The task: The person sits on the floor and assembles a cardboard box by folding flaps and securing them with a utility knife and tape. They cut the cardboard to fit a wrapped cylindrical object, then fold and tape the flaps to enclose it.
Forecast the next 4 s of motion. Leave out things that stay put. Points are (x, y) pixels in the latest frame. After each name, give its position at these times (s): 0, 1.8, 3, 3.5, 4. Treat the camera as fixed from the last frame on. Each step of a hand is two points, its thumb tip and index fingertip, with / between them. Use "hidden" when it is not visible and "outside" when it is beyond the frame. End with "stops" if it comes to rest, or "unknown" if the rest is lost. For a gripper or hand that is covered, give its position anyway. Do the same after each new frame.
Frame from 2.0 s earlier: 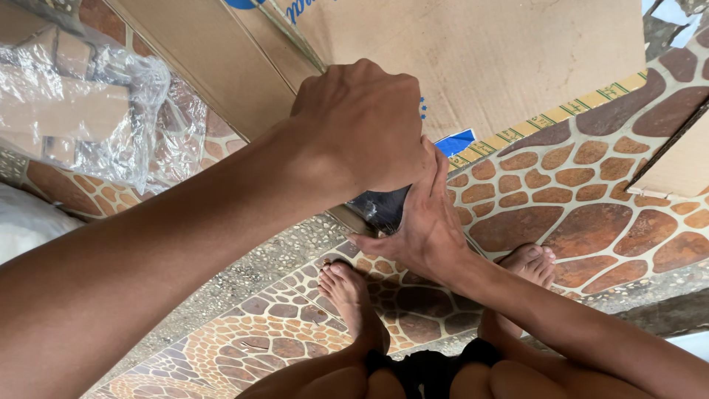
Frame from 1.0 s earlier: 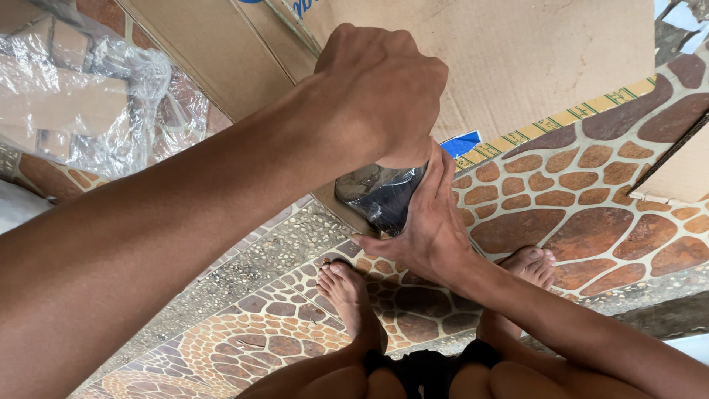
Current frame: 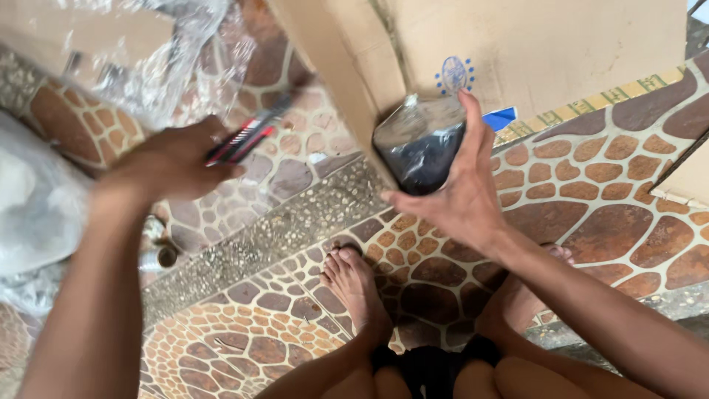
red and black utility knife: (250, 133) (267, 165) stops
plastic-wrapped dark cylindrical object: (421, 144) outside outside hidden hidden
large cardboard sheet with blue print: (487, 50) outside outside outside outside
left hand: (242, 171)/(227, 153) outside outside unknown
right hand: (384, 200)/(476, 93) outside (397, 92)/(407, 18) (367, 120)/(376, 42) (327, 111)/(357, 24)

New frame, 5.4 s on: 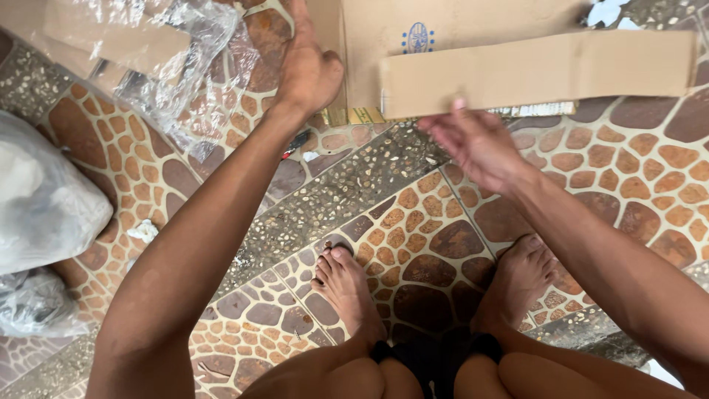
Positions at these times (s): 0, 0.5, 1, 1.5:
long narrow cardboard strip: (537, 72) (512, 73) (520, 70) (511, 89)
left hand: (325, 59)/outside (334, 63)/outside (329, 77)/(292, 7) (322, 94)/(291, 2)
right hand: (457, 102)/(437, 120) (420, 131)/(419, 77) (440, 123)/(448, 74) (438, 156)/(435, 106)

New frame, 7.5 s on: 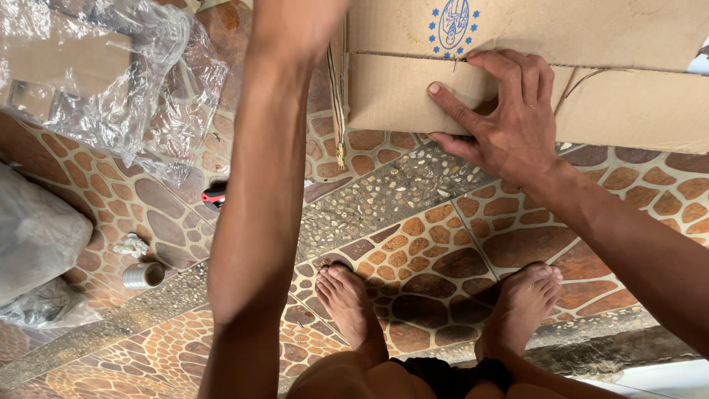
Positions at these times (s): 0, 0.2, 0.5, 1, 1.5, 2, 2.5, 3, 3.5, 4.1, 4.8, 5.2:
red and black utility knife: (217, 196) (217, 196) (217, 196) (217, 196) (217, 196) (217, 196) (336, 169) (440, 66) (443, 53) (388, 80) (299, 123) (404, 156)
large cardboard sheet with blue print: hidden (498, 19) (494, 20) (494, 18) (492, 20) (482, 21) stops
long narrow cardboard strip: (543, 102) (544, 103) (545, 103) (544, 102) (542, 103) (539, 103) (538, 103) (536, 105) (535, 105) (538, 101) (544, 98) (514, 42)
right hand: (436, 141)/(439, 95) (438, 143)/(439, 95) (438, 144)/(439, 95) (438, 148)/(437, 96) (439, 145)/(438, 94) (438, 146)/(435, 96) (441, 142)/(442, 92) (450, 141)/(463, 96) (450, 133)/(464, 94) (438, 138)/(455, 94) (446, 150)/(449, 100) (539, 105)/(482, 102)

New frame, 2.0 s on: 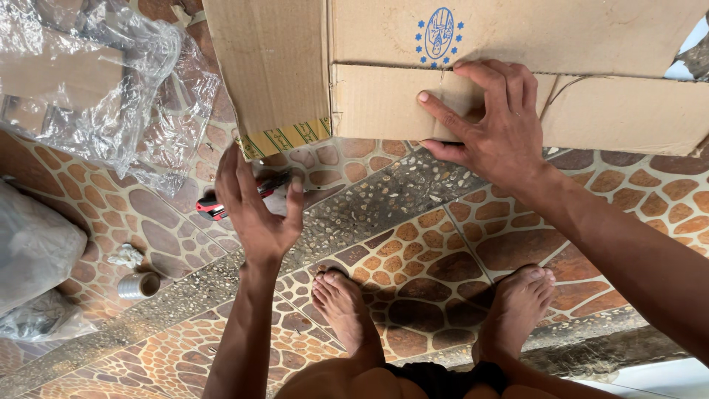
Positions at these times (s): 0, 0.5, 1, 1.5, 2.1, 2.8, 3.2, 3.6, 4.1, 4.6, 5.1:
red and black utility knife: (244, 196) (327, 177) (424, 76) (426, 64) (372, 91) (289, 131) (395, 160) (418, 158) (416, 159) (413, 162) (408, 107)
long narrow cardboard strip: (526, 109) (525, 108) (523, 111) (523, 111) (525, 106) (531, 103) (499, 49) (481, 60) (475, 60) (476, 59) (474, 52)
left hand: (300, 181)/(253, 150) (339, 181)/(341, 168) (435, 100)/(431, 108) (451, 90)/(436, 81) (414, 85)/(406, 65) (321, 105)/(312, 85) (426, 145)/(410, 128) (441, 142)/(430, 107) (438, 147)/(417, 114) (435, 153)/(424, 135) (421, 113)/(403, 98)
right hand: (430, 152)/(425, 102) (432, 148)/(431, 99) (441, 147)/(452, 102) (441, 139)/(453, 100) (429, 143)/(444, 100) (437, 155)/(439, 106) (526, 110)/(470, 108) (468, 140)/(471, 19) (460, 137)/outside (462, 141)/outside (454, 135)/outside

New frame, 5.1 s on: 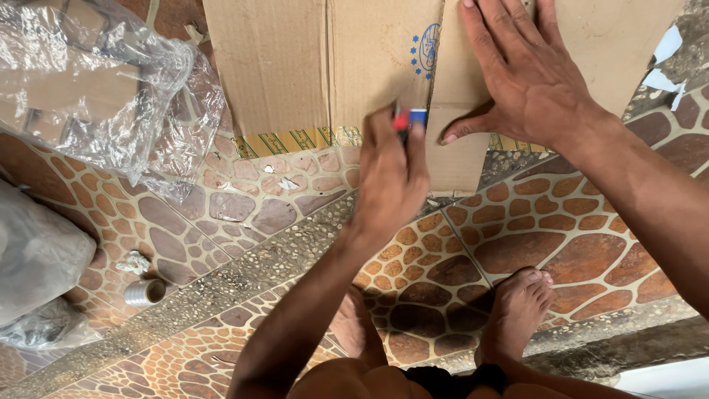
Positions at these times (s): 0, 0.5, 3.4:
red and black utility knife: (402, 117) (440, 17) (375, 133)
left hand: (416, 124)/(399, 110) (450, 26)/(434, 24) (394, 135)/(377, 119)

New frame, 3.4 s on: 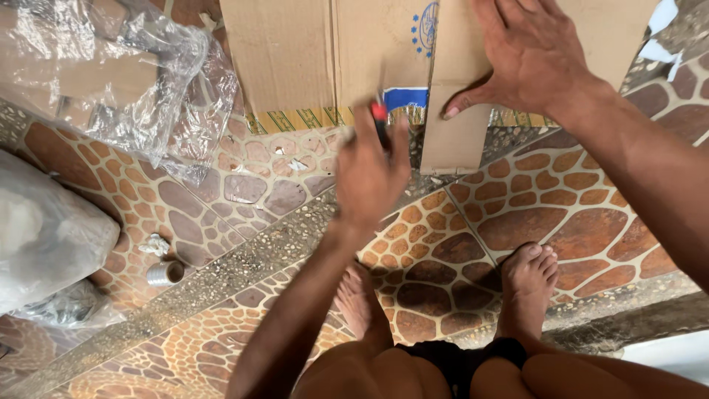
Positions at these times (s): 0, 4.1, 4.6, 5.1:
red and black utility knife: (380, 116) hidden hidden outside
large cardboard sheet with blue print: (408, 44) hidden hidden outside
long narrow cardboard strip: (462, 55) outside outside outside
right hand: (450, 116)/outside outside outside outside

